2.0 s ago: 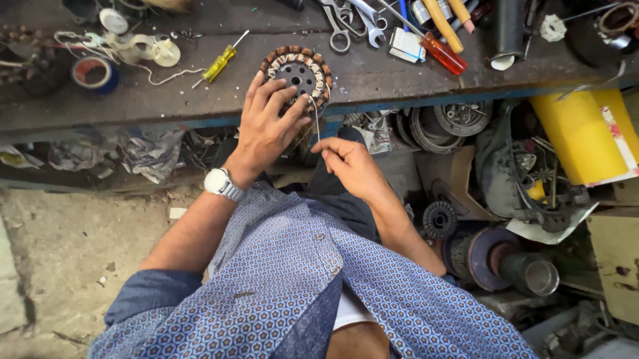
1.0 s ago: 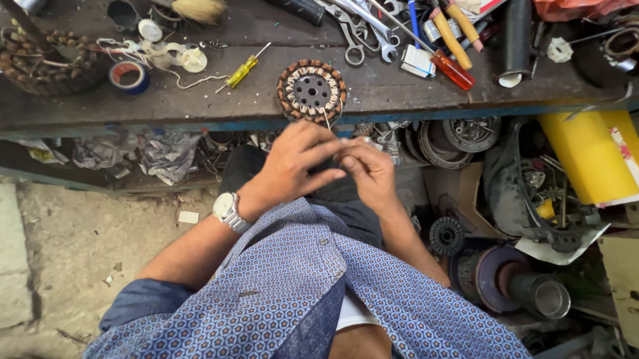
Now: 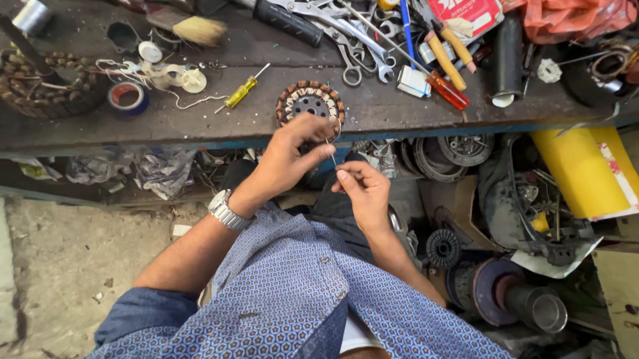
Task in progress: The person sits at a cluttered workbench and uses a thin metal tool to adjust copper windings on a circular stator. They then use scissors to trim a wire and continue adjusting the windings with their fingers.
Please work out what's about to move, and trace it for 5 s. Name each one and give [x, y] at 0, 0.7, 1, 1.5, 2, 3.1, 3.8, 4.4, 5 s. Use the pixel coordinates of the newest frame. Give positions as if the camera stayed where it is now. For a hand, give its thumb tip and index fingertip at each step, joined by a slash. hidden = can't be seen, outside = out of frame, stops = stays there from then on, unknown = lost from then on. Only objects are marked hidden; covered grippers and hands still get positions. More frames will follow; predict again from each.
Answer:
thin white lead wire: [332, 157] [337, 156] [350, 153] [346, 157] [343, 141] [342, 144] [344, 149] [346, 146] [339, 141]
left hand: [328, 151]/[330, 127] [328, 146]/[330, 140] [335, 144]/[333, 131] [333, 146]/[330, 135] [336, 138]/[329, 133] [324, 147]/[324, 135] [323, 145]/[323, 129] [318, 155]/[328, 139] [322, 155]/[327, 137]
right hand: [342, 173]/[339, 168] [339, 178]/[341, 170] [365, 171]/[366, 166] [360, 154]/[363, 142] [353, 146]/[348, 136] [362, 147]/[367, 143] [365, 135]/[365, 127] [364, 148]/[365, 142] [350, 150]/[350, 143]

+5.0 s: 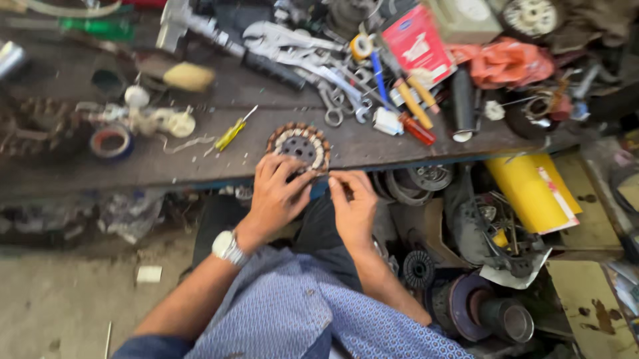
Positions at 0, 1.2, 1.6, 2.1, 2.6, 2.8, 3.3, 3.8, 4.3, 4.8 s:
thin white lead wire: [323, 174] [317, 190] [316, 197] [322, 196] [325, 187] [323, 186] [326, 187] [328, 177] [330, 180] [335, 180]
left hand: [309, 187]/[314, 171] outside outside [151, 187]/[244, 148] [334, 236]/[334, 229] [329, 215]/[327, 212] [306, 168]/[307, 171] [312, 174]/[311, 170] [311, 179]/[315, 166] [310, 181]/[316, 172]
right hand: [334, 181]/[333, 175] [321, 210]/[319, 202] [322, 216]/[319, 210] [335, 222]/[328, 218] [330, 231]/[327, 219] [325, 227]/[324, 219] [327, 210]/[325, 207] [343, 176]/[340, 178] [340, 187]/[341, 184] [353, 183]/[355, 178]

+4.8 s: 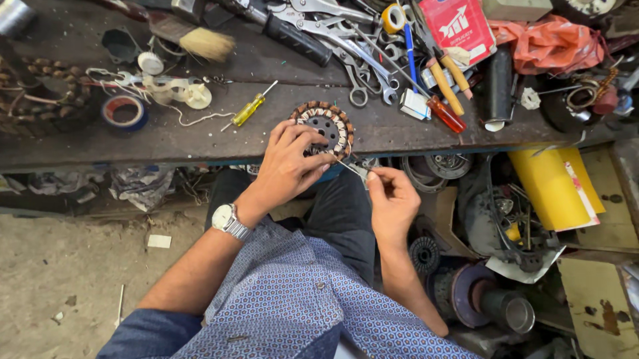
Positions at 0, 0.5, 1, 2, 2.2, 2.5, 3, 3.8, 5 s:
thin white lead wire: [352, 169] [347, 163] [347, 164] [345, 168] [350, 162] [345, 165] [342, 165] [335, 164] [336, 165]
left hand: [325, 168]/[333, 160] [325, 169]/[331, 160] [325, 169]/[332, 162] [326, 171]/[330, 157] [327, 170]/[331, 159] [327, 168]/[331, 158] [328, 170]/[332, 160] [326, 170]/[329, 158] [322, 136]/[325, 127]
right hand: [371, 173]/[374, 168] [359, 166]/[363, 164] [357, 167]/[362, 164] [358, 173]/[358, 166] [368, 166]/[369, 159] [361, 171]/[361, 164] [356, 165]/[356, 160] [342, 176]/[343, 168] [346, 205]/[352, 194]

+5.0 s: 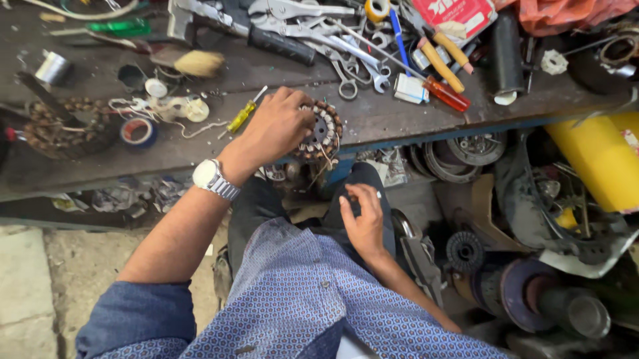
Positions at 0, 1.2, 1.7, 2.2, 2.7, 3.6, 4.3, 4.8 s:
small round stator with copper and white windings: [313, 130] [309, 121] [309, 130] [310, 127] [309, 125] [310, 124] [303, 115] [303, 115]
left hand: [308, 132]/[309, 123] [296, 117]/[292, 107] [323, 141]/[320, 133] [323, 129]/[321, 121] [324, 138]/[320, 129] [321, 147]/[296, 103] [384, 291]/[416, 265] [470, 288]/[497, 259]
right hand: [344, 200]/[349, 188] [330, 209]/[337, 194] [330, 205]/[335, 194] [340, 190]/[345, 177] [334, 131]/[332, 122] [334, 139]/[329, 148] [361, 57]/[368, 60] [347, 62]/[357, 67]

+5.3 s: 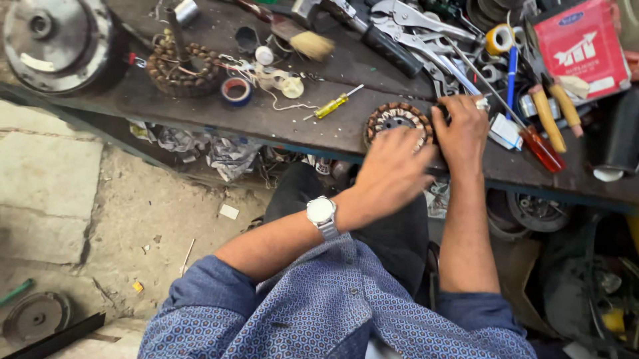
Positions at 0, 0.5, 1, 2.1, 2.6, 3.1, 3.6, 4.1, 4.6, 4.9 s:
small round stator with copper and white windings: [398, 132] [398, 132] [398, 132] [398, 132] [398, 132] [409, 135] [401, 130] [400, 132] [413, 145] [419, 144]
thin white lead wire: hidden hidden [393, 157] [395, 174] [408, 172] [412, 174] [410, 174] [410, 169] [414, 172] [417, 176]
metal scissors: [438, 88] [437, 93] [446, 119] [460, 122] stops
left hand: [429, 183]/[429, 151] [378, 180]/[376, 171] [389, 177]/[386, 166] [396, 192]/[398, 192] [404, 166]/[404, 168] [404, 155]/[418, 143] [383, 163]/[404, 155] [380, 165]/[403, 158] [390, 177]/[411, 171] [410, 176]/[417, 165]
right hand: [436, 109]/[441, 98] [447, 122]/[452, 102] [457, 150]/[466, 142] [405, 192]/[406, 187] [402, 197]/[406, 193] [405, 197]/[409, 194] [426, 188]/[427, 182] [427, 167]/[427, 161] [416, 178]/[420, 175] [418, 185]/[423, 179]

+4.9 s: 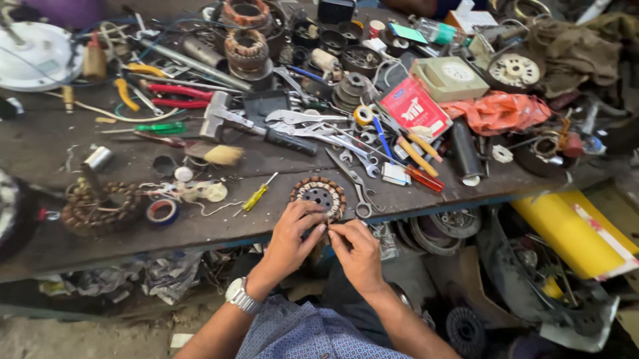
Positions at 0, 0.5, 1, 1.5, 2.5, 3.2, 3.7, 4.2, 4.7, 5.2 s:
small round stator with copper and white windings: [318, 201] [315, 194] [313, 193] [306, 195] [307, 199] [307, 195] [306, 192] stops
thin white lead wire: [329, 226] [332, 222] [328, 220] [326, 213] [327, 216] [319, 221] [321, 218] stops
left hand: [322, 228]/[324, 217] [325, 227]/[323, 226] [317, 217]/[318, 208] [305, 219]/[315, 210] [313, 218]/[308, 213] [310, 220]/[306, 215] [310, 219]/[308, 213] [310, 218]/[307, 211] [310, 222]/[307, 215] [307, 216]/[306, 208]
right hand: [332, 233]/[334, 226] [341, 238]/[340, 232] [337, 232]/[339, 229] [334, 213]/[337, 211] [340, 207]/[343, 204] [331, 220]/[337, 218] [332, 216]/[339, 215] [331, 216]/[335, 212] [321, 226]/[327, 223] [324, 219]/[328, 219]

